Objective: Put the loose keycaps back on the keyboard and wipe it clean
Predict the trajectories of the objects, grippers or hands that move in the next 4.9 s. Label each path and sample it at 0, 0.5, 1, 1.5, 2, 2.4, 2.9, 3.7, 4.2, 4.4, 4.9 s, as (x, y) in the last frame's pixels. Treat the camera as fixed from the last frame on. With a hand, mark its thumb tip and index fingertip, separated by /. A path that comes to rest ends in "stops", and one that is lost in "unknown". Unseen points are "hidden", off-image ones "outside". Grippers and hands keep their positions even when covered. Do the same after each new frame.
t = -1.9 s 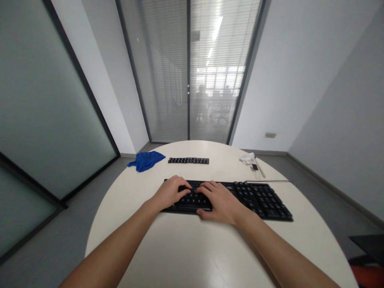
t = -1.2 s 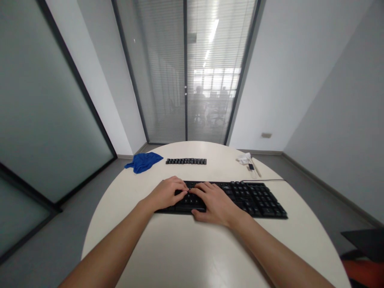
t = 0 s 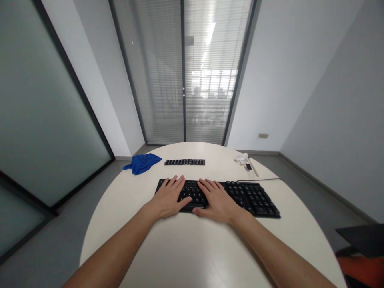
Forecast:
black keycap: (166, 164) (166, 164) (166, 164) (166, 164) (166, 163) (163, 168) (167, 179) (168, 184) stops
left hand: (191, 198)/(187, 180) (193, 199)/(189, 180) (171, 173)/(172, 171) (164, 172)/(163, 165) (166, 166)/(167, 161) (164, 169)/(164, 169) (169, 179)/(170, 179) (168, 185)/(169, 185) (171, 183)/(171, 186) (171, 183)/(172, 184) (170, 183)/(171, 179)
right hand: (194, 212)/(197, 183) (196, 213)/(198, 183) (203, 189)/(203, 187) (201, 194)/(198, 187) stops

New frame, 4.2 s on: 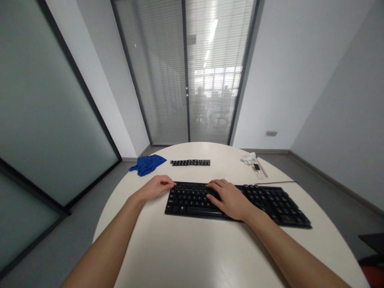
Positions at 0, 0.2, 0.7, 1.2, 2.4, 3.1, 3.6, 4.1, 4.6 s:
black keycap: (174, 164) (174, 164) (174, 164) (174, 164) (174, 164) (174, 164) (173, 166) (172, 168) (178, 180)
left hand: (176, 185)/(176, 188) (176, 184)/(177, 186) (175, 185)/(176, 181) (175, 184)/(175, 186) (173, 175)/(174, 172) (172, 168)/(174, 161) (172, 168)/(173, 165) (172, 170)/(172, 169) (180, 180)/(182, 180)

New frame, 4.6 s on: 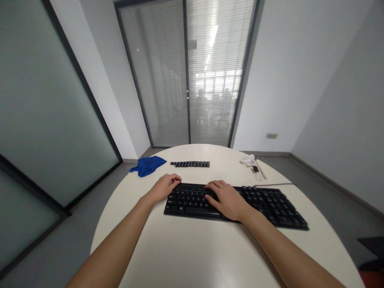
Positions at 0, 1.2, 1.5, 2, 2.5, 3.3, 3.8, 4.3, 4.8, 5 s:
left hand: (180, 181)/(182, 181) (179, 183)/(183, 183) (178, 184)/(181, 184) (179, 186)/(181, 186) (179, 184)/(179, 186) (179, 186)/(179, 181) (175, 174)/(177, 172) (175, 168)/(177, 162) (173, 170)/(175, 168) (174, 171)/(175, 170)

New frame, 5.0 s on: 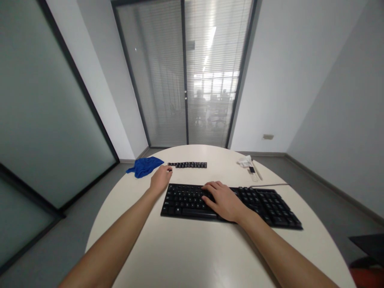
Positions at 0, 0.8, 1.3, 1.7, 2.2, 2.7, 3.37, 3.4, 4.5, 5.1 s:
black keycap: (170, 170) (177, 187) (177, 187) (178, 185) (176, 188) (176, 188) (177, 189) (177, 189) hidden hidden
left hand: (171, 172)/(172, 170) (180, 188)/(181, 189) (180, 186)/(181, 189) (180, 186)/(180, 183) (180, 186)/(179, 188) (180, 186)/(179, 188) (180, 187)/(179, 189) (180, 187)/(179, 188) (176, 169)/(178, 164) (177, 172)/(178, 170)
right hand: (204, 197)/(202, 190) (204, 197)/(200, 192) (203, 197)/(201, 192) (202, 198)/(198, 193) (182, 211)/(182, 191) (177, 214)/(180, 190) (178, 215)/(181, 193) (178, 215)/(181, 192) (179, 217)/(179, 196) (179, 217)/(178, 196)

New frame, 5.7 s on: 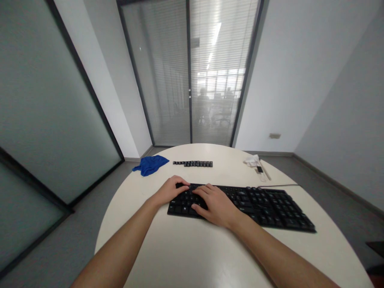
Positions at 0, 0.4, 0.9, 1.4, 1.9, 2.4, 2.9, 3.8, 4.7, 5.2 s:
black keycap: (185, 166) (185, 166) (185, 166) (185, 166) (185, 166) (185, 166) (185, 166) (184, 172) (194, 186) (195, 188)
left hand: (188, 187)/(190, 186) (189, 188)/(190, 188) (189, 186)/(192, 189) (189, 184)/(191, 186) (188, 186)/(189, 185) (187, 184)/(189, 184) (183, 170)/(183, 166) (183, 172)/(184, 171) (192, 187)/(196, 187) (192, 188)/(195, 188)
right hand: (193, 206)/(192, 194) (194, 206)/(192, 194) (192, 207)/(189, 189) (189, 214)/(188, 191) (189, 215)/(189, 191) (203, 218)/(197, 193) (204, 216)/(199, 194) (204, 214)/(198, 194) (199, 201)/(197, 192) (200, 200)/(197, 193)

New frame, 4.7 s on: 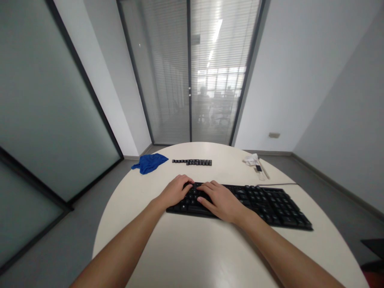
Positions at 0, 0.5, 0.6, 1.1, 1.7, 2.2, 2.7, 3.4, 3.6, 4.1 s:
left hand: (191, 185)/(195, 185) (191, 186)/(194, 186) (191, 186)/(194, 186) (192, 186)/(194, 187) (192, 188)/(193, 186) (192, 183)/(191, 185) (191, 185)/(191, 186) (191, 184)/(190, 185) (192, 183)/(190, 184) (186, 171)/(185, 165)
right hand: (198, 199)/(196, 190) (198, 198)/(196, 191) (198, 199)/(196, 191) (198, 199)/(195, 190) (197, 202)/(193, 189) (196, 205)/(194, 190) (194, 208)/(194, 191) (196, 209)/(194, 190) (199, 211)/(195, 190) (204, 212)/(205, 191)

